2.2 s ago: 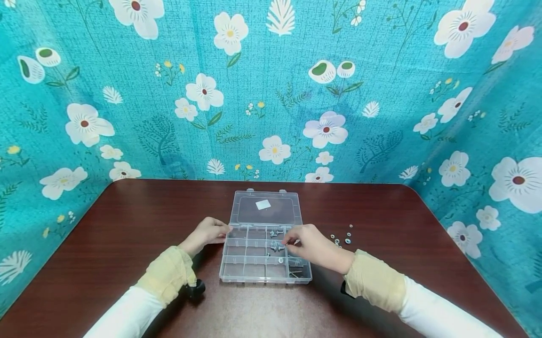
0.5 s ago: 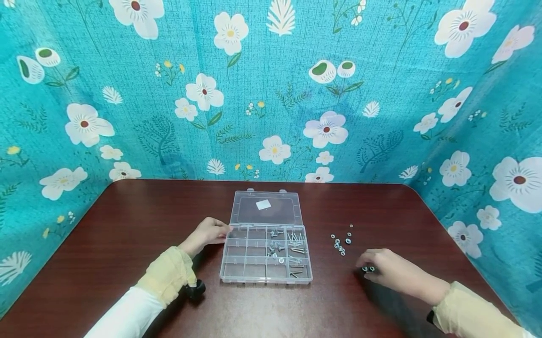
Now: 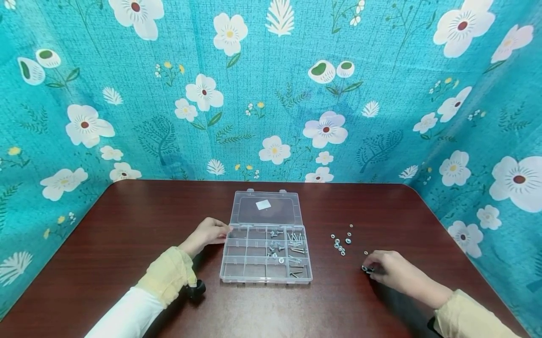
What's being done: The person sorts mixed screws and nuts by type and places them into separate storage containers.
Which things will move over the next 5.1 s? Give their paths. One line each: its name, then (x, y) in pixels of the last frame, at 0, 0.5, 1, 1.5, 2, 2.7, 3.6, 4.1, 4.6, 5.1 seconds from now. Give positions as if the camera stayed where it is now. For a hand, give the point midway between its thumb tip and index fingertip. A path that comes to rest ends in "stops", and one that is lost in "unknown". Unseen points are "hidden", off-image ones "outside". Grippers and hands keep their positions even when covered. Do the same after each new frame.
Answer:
short silver screw: (367, 269) (359, 274) (322, 261) (284, 248) (276, 251) hidden hidden hidden hidden hidden
small silver nut: (337, 240) (337, 240) (337, 240) (337, 240) hidden hidden (335, 239) (333, 240) (310, 246) (277, 264)
right hand: (372, 274) (365, 277) (325, 263) (290, 249) (290, 245) (325, 235) (340, 241) (338, 243) (313, 248) (281, 266)

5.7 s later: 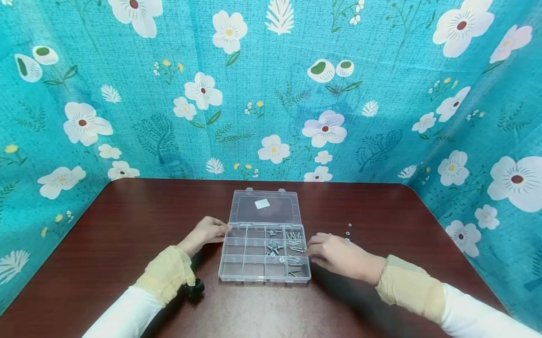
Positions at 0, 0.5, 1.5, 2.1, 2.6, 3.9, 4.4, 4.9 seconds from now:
small silver nut: (350, 224) (349, 225) (348, 227) (336, 236) (294, 259) hidden hidden hidden
right hand: (313, 260) (339, 233) (353, 228) (341, 238) (300, 260) (342, 249) (366, 245) (368, 254)

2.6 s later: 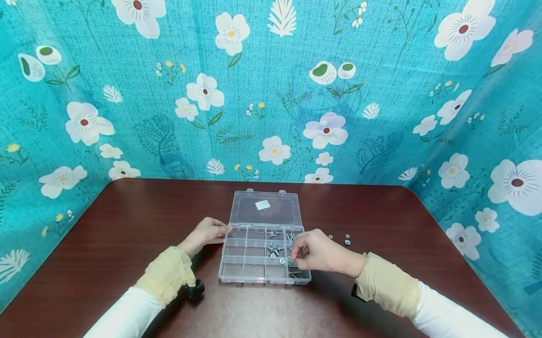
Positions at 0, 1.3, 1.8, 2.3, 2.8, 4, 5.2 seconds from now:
small silver nut: (365, 254) (365, 254) (365, 254) (363, 254) (351, 256) (284, 264) hidden
right hand: (301, 261) (342, 251) (366, 247) (368, 256) (359, 257) (293, 266) (343, 241)

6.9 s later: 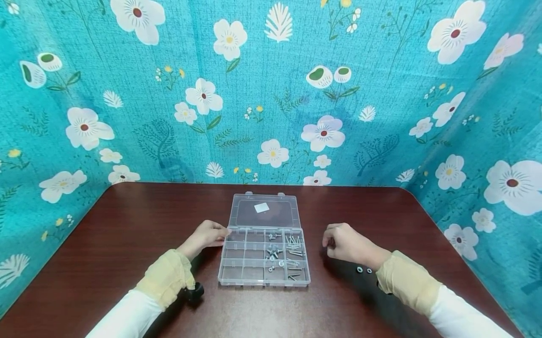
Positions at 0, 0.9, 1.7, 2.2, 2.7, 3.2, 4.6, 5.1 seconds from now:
small silver nut: (326, 249) (280, 264) (271, 277) stops
small silver nut: (342, 253) (342, 253) (342, 253) (342, 253) (342, 253) (340, 253) (291, 259) (279, 272)
right hand: (332, 249) (285, 267) (310, 249) (332, 238) (347, 248) (346, 256) (296, 261) (296, 256)

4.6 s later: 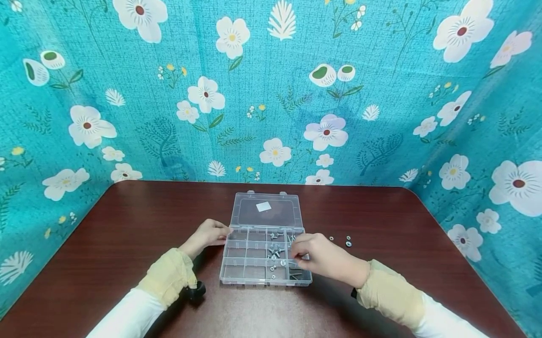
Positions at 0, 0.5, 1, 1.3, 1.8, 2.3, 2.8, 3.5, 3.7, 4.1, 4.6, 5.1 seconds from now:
small silver nut: (293, 259) (281, 271) stops
small silver nut: (339, 253) (339, 253) (339, 253) (337, 254) (333, 252) (325, 256) (305, 252) (286, 266) hidden hidden hidden hidden
right hand: (298, 261) (298, 256) (333, 239) (341, 252) (340, 253) (333, 255) (309, 253) (293, 268) (302, 266) (325, 255) (340, 255) (341, 262)

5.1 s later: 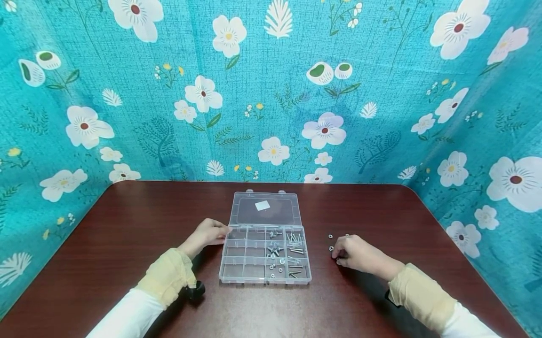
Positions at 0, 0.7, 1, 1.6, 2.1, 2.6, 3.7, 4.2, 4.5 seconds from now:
small silver nut: (335, 258) (314, 253) (292, 258) hidden hidden hidden hidden hidden hidden
small silver nut: (330, 237) (330, 237) (330, 237) (330, 237) (330, 237) (330, 237) (320, 242) (289, 259) (279, 266)
right hand: (340, 260) (319, 256) (298, 261) (296, 269) (320, 248) (333, 238) (325, 243) (294, 260) (285, 269)

